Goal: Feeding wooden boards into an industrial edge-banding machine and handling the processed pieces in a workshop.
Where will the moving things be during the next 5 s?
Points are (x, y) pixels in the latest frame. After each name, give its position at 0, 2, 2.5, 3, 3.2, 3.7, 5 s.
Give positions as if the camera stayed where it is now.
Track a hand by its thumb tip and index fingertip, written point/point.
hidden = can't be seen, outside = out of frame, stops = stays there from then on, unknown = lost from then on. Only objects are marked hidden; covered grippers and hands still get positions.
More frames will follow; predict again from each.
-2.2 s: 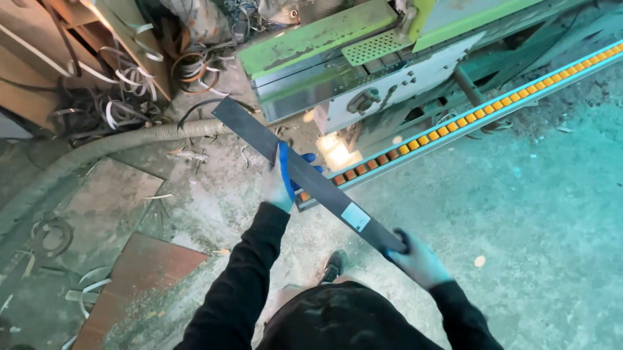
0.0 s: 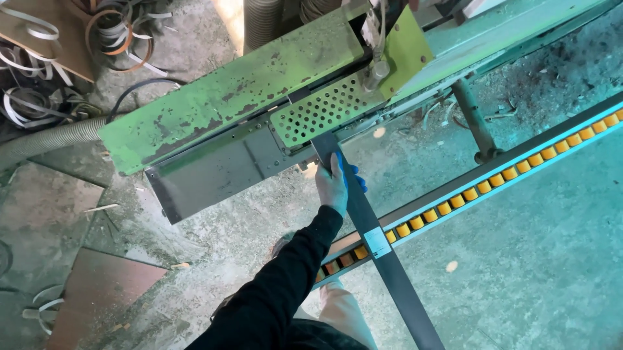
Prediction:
long narrow dark gray board with white label: (375, 240) (421, 212) (429, 208) (471, 186) (488, 179) (503, 156) outside
left hand: (335, 153)/(341, 158) (388, 132)/(388, 139) (397, 127)/(396, 135) (435, 102)/(426, 112) (449, 99)/(442, 109) (502, 130)/(491, 133) outside

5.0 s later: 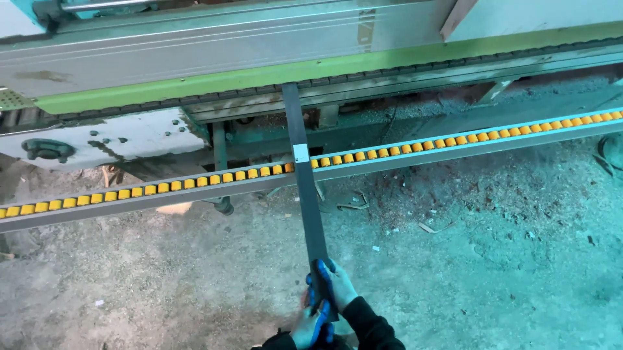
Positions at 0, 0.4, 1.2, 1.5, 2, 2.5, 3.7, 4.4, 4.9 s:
long narrow dark gray board with white label: (306, 180) (348, 171) (417, 163) (450, 159) (489, 154) (530, 147) outside outside outside
left hand: (328, 300)/(331, 308) (371, 296)/(362, 282) (435, 267)/(442, 282) (466, 260)/(472, 275) (505, 253)/(506, 270) (548, 242)/(556, 264) outside outside outside
right hand: (319, 261)/(314, 264) (366, 245)/(362, 259) (444, 234)/(436, 247) (475, 229)/(472, 244) (526, 221)/(518, 235) (569, 211)/(565, 225) outside outside outside

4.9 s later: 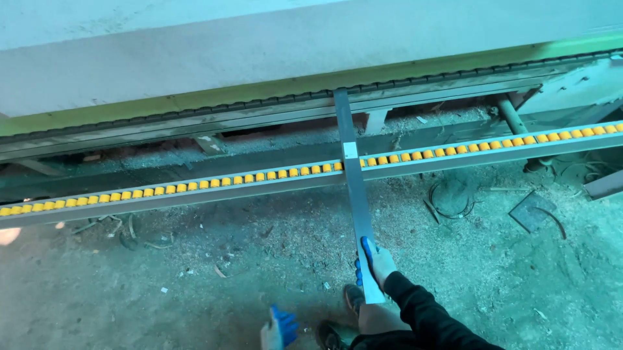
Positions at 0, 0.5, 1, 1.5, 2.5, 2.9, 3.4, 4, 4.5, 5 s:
long narrow dark gray board with white label: (354, 175) (398, 172) (451, 169) (493, 159) (589, 145) (622, 141) outside outside outside outside
left hand: (271, 303)/(291, 310) (294, 340)/(308, 344) (464, 267)/(458, 280) (521, 257)/(514, 265) (618, 242)/(612, 252) outside outside outside outside outside
right hand: (363, 238)/(356, 254) (407, 234)/(402, 252) (464, 226)/(457, 243) (512, 221)/(507, 235) (620, 206)/(614, 223) outside outside outside outside outside

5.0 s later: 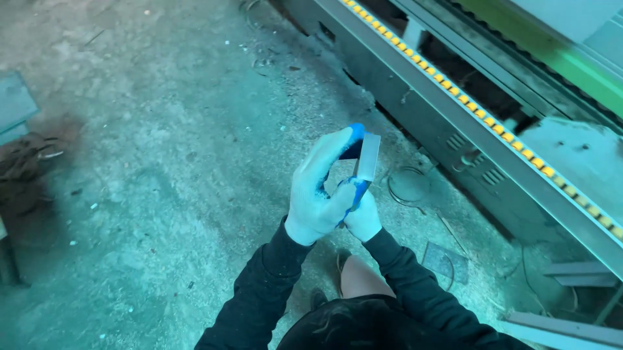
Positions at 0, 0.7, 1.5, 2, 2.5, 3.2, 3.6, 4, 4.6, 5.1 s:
long narrow dark gray board with white label: (360, 175) (252, 18) outside outside outside outside outside outside outside outside
left hand: (360, 180)/(353, 132) outside outside outside outside outside outside outside outside outside
right hand: (338, 195)/(345, 178) (278, 60)/(283, 44) outside outside outside outside outside outside outside outside

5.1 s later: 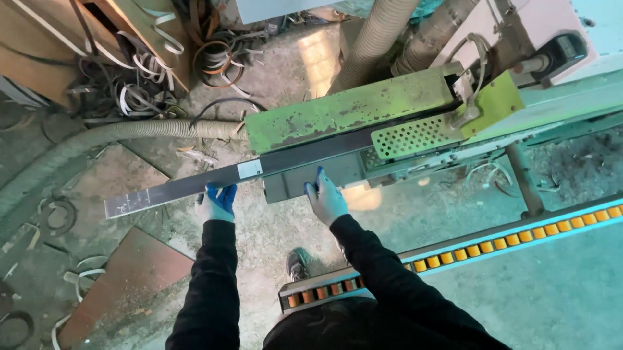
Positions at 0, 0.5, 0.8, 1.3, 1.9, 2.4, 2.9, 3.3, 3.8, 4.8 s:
long narrow dark gray board with white label: (249, 169) (276, 160) (300, 153) (321, 146) (322, 138) (332, 133) hidden hidden hidden hidden
left hand: (210, 182)/(202, 186) (182, 185)/(187, 190) (197, 182)/(207, 191) (225, 173)/(235, 181) (287, 153)/(296, 160) (337, 146)/(344, 154) (380, 204)/(371, 206) (464, 264)/(477, 237) (548, 232)/(585, 209) outside
right hand: (306, 185)/(320, 168) (295, 161)/(329, 154) (323, 154)/(352, 149) (348, 143)/(363, 144) (375, 253)/(378, 234) (550, 331)/(544, 321) (535, 284)/(525, 276) (512, 243)/(516, 231) outside outside

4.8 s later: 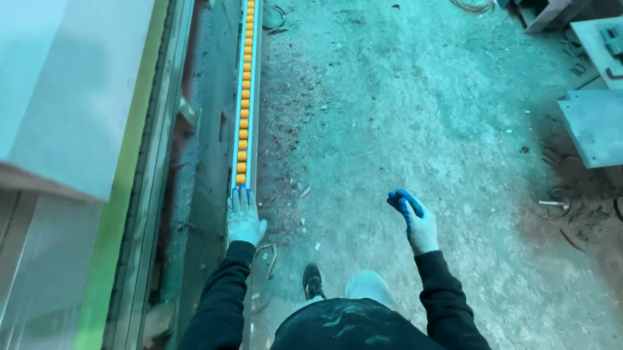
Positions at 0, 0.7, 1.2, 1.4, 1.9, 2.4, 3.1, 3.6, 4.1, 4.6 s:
left hand: (265, 222)/(251, 191) (272, 83)/(254, 54) (272, 0)/outside outside outside outside outside outside outside outside
right hand: (401, 199)/(397, 190) (435, 30)/(428, 33) outside outside outside outside outside outside outside outside

